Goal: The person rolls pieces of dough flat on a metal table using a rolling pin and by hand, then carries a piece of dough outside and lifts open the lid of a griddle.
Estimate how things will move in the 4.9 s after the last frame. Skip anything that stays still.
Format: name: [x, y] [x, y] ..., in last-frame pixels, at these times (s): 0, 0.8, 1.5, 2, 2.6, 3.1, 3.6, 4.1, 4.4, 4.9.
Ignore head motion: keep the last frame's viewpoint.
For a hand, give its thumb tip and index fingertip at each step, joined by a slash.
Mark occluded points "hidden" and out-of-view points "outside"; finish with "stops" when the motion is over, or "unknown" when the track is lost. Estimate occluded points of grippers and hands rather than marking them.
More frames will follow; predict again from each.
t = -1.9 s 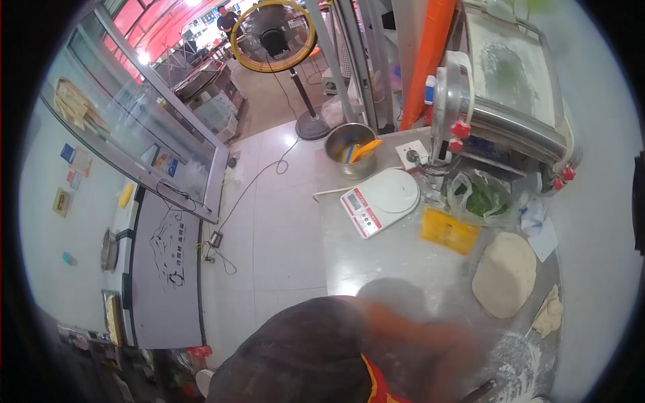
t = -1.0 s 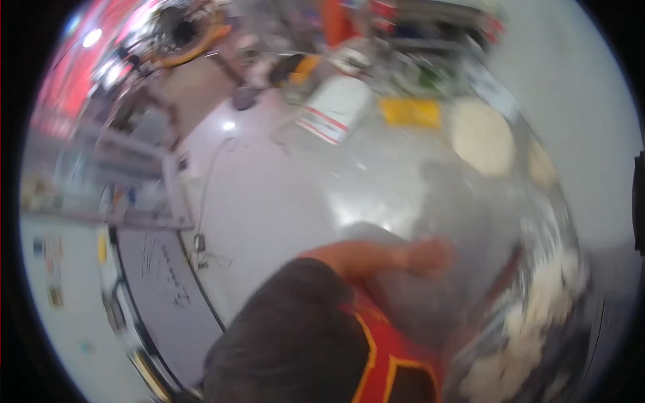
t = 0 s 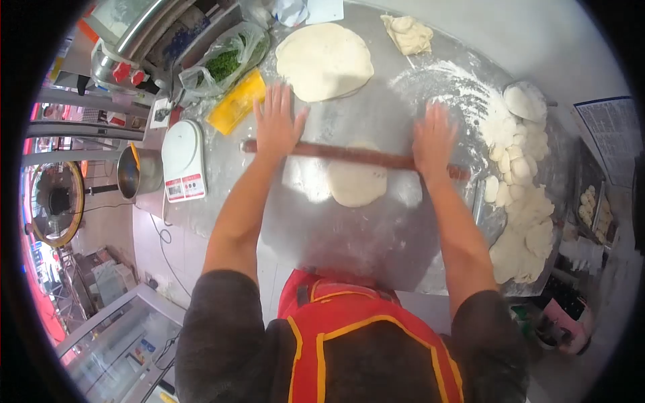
long wooden rolling pin: [356, 156] [349, 233] [342, 230] [341, 215] [344, 217] [340, 210] [343, 237] [347, 203] [352, 171] [346, 235]
flattened round dough piece: [358, 175] [416, 128] [331, 178] [336, 198] [336, 198] [336, 198] [302, 208] [351, 199] stops
left hand: [304, 112]/[285, 86] [285, 237]/[287, 228] [284, 233]/[285, 222] [289, 209]/[279, 184] [290, 230]/[270, 202] [282, 214]/[272, 189] [280, 258]/[279, 247] [293, 187]/[281, 162] [298, 135]/[285, 106] [284, 227]/[268, 204]
right hand: [418, 124]/[431, 104] [420, 141]/[425, 122] [340, 174]/[354, 154] [408, 223]/[422, 203] [402, 234]/[413, 212] [396, 220]/[407, 199] [293, 178]/[294, 169] [406, 192]/[420, 170] [409, 145]/[421, 123] [400, 243]/[414, 222]

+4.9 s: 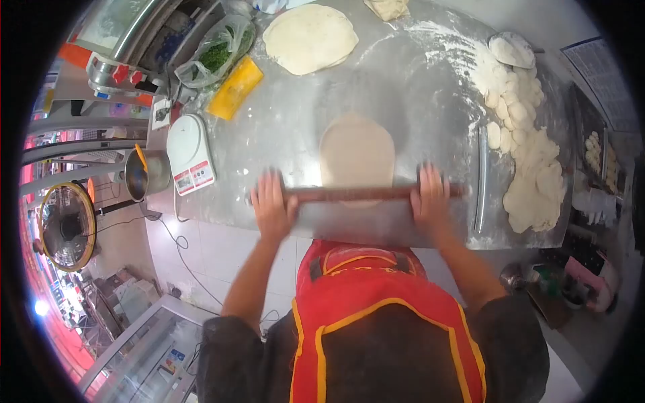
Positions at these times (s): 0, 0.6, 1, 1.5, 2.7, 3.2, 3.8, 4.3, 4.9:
long wooden rolling pin: [357, 193] [349, 216] [358, 201] [352, 206] [349, 162] [354, 178] [417, 138] [311, 138] [319, 143]
flattened round dough piece: [357, 160] [356, 164] [439, 26] [351, 127] [361, 136] [361, 136] [361, 136] [361, 136] [359, 120]
left hand: [295, 196]/[276, 174] [290, 231]/[289, 223] [287, 213]/[285, 207] [287, 221]/[285, 212] [289, 163]/[276, 140] [306, 171]/[297, 145] [417, 104]/[418, 72] [274, 203]/[265, 186] [283, 215]/[273, 211]
right hand: [412, 196]/[423, 172] [360, 143]/[360, 124] [447, 45]/[440, 27] [347, 116]/[358, 104] [414, 174]/[422, 152] [421, 219]/[427, 201] [443, 199]/[453, 187] [320, 87]/[318, 63] [388, 109]/[400, 103]

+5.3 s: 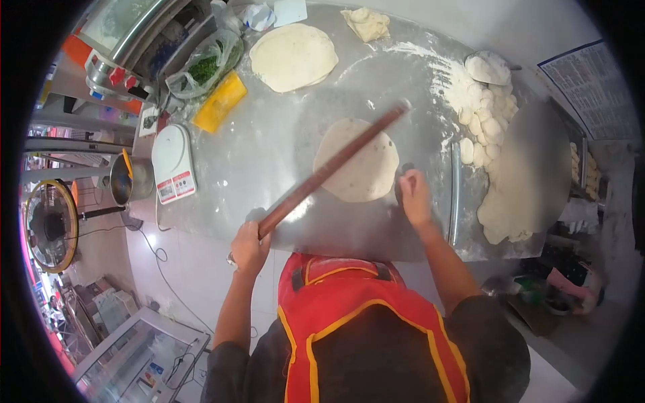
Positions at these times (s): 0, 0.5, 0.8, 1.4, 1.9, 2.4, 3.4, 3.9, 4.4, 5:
long wooden rolling pin: [317, 178] [329, 143] [329, 162] [341, 167] [356, 189] [418, 162] [327, 149] [339, 166] [362, 185] [445, 151]
flattened round dough piece: [356, 160] [356, 160] [356, 160] [356, 160] [356, 160] [356, 160] [356, 160] [356, 160] [356, 160] [370, 131]
left hand: [267, 234]/[259, 227] [280, 136]/[266, 115] [288, 186]/[274, 160] [285, 182]/[279, 158] [320, 180]/[322, 154] [439, 142]/[439, 114] [282, 216]/[274, 199] [290, 236]/[289, 211] [284, 207]/[282, 194] [341, 115]/[335, 115]
right hand: [397, 183]/[405, 174] [383, 112]/[391, 93] [394, 170]/[398, 149] [400, 172]/[404, 151] [403, 244]/[412, 231] [417, 245]/[430, 231] [347, 122]/[348, 100] [385, 152]/[384, 137] [402, 189]/[405, 169] [438, 187]/[448, 178]

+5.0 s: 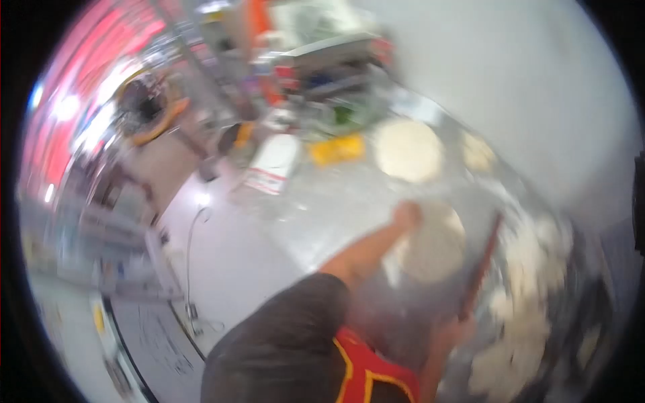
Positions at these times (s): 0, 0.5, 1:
long wooden rolling pin: [476, 284] [470, 268] [467, 235]
flattened round dough piece: [430, 242] [463, 244] [399, 139]
left hand: [417, 217]/[413, 214] [458, 267]/[459, 266] [389, 134]/[378, 128]
right hand: [455, 314]/[468, 311] [459, 243]/[472, 235] [402, 155]/[412, 144]

